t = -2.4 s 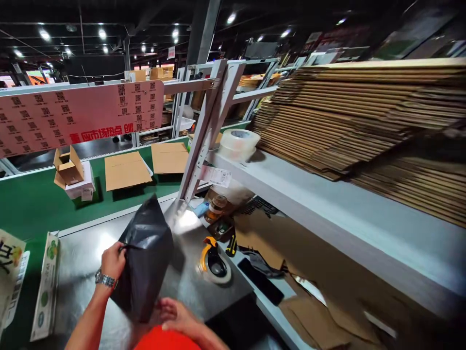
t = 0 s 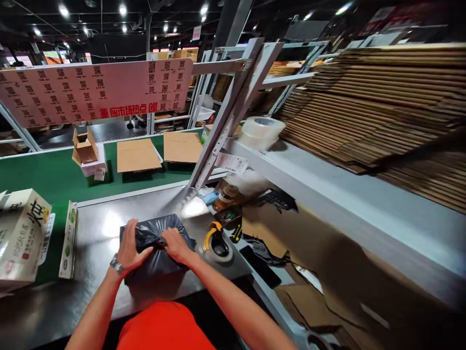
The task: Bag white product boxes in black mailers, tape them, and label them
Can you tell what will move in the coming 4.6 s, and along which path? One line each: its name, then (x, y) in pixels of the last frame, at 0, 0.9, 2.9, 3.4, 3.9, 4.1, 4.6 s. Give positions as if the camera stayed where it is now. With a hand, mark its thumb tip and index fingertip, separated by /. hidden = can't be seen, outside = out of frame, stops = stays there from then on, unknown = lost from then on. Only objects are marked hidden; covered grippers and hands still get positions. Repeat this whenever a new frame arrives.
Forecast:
black plastic mailer package: (154, 249) (158, 254) (161, 269) (161, 269) (154, 263) (149, 265) (156, 256)
yellow tape dispenser with tape roll: (217, 243) (217, 243) (144, 235) (136, 239) (174, 239) (174, 238) (179, 244)
left hand: (147, 246)/(138, 222) (147, 253)/(148, 235) unknown
right hand: (160, 241)/(161, 241) (157, 256)/(159, 250) (150, 260)/(140, 235) (134, 259)/(126, 240) (177, 258)/(162, 240) (181, 250)/(163, 234) (197, 251)/(177, 235)

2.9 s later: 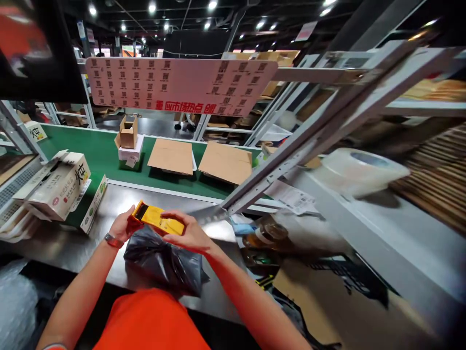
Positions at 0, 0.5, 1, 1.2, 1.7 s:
black plastic mailer package: (165, 261) (165, 261) (158, 251) (154, 249) (163, 247)
yellow tape dispenser with tape roll: (159, 222) (148, 224) (183, 240) (184, 240) (189, 249)
right hand: (158, 240)/(156, 218) (144, 234)/(142, 218) (183, 254)/(174, 234) (190, 251)/(177, 230) (206, 261)/(191, 237)

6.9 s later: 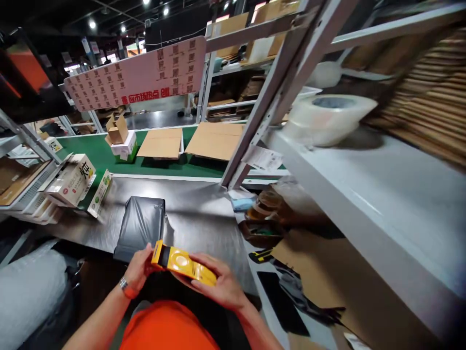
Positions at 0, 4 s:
black plastic mailer package: (141, 227) (145, 195)
yellow tape dispenser with tape roll: (183, 265) (161, 224)
left hand: (150, 243)/(162, 251) (133, 176)/(130, 175)
right hand: (191, 279)/(187, 256) (164, 224)/(166, 216)

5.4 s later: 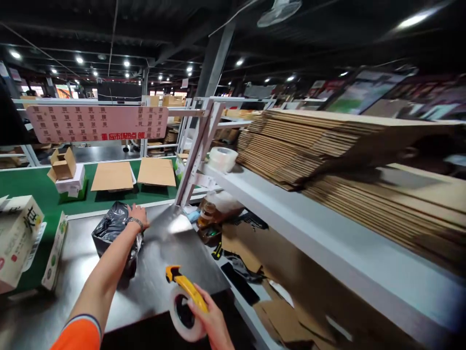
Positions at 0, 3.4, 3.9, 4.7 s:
black plastic mailer package: (116, 236) (140, 218) (140, 220) (148, 239)
yellow tape dispenser with tape roll: (186, 304) (164, 228) (158, 286) (171, 317)
left hand: (148, 220)/(144, 209) (130, 212)/(123, 208) (131, 216)/(115, 212) (141, 236)/(131, 233)
right hand: (192, 295)/(194, 280) (167, 221)/(166, 219) (168, 276)/(162, 264) (184, 313)/(176, 294)

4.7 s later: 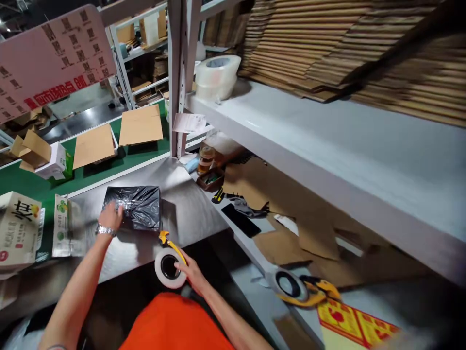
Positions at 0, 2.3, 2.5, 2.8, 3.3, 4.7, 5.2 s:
black plastic mailer package: (134, 208) (133, 217) (134, 215) (146, 223) (147, 220) (130, 228) (130, 228)
yellow tape dispenser with tape roll: (171, 263) (195, 200) stops
right hand: (175, 264)/(171, 248) (149, 191)/(151, 192) (152, 197)/(152, 195) (169, 243)/(168, 227) unknown

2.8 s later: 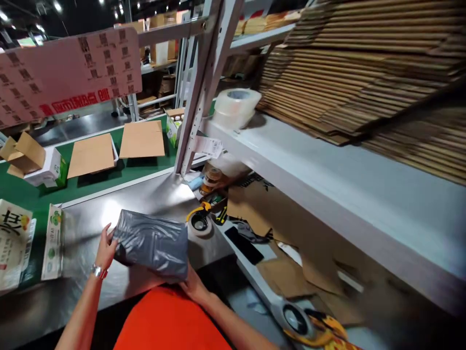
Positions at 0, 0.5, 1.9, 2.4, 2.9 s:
black plastic mailer package: (151, 244) (153, 241) (134, 248) stops
white shipping label: (207, 147) (207, 147) (207, 147) (204, 145) (140, 224)
left hand: (117, 237)/(113, 224) (123, 230)/(116, 222) (124, 299)/(116, 281) unknown

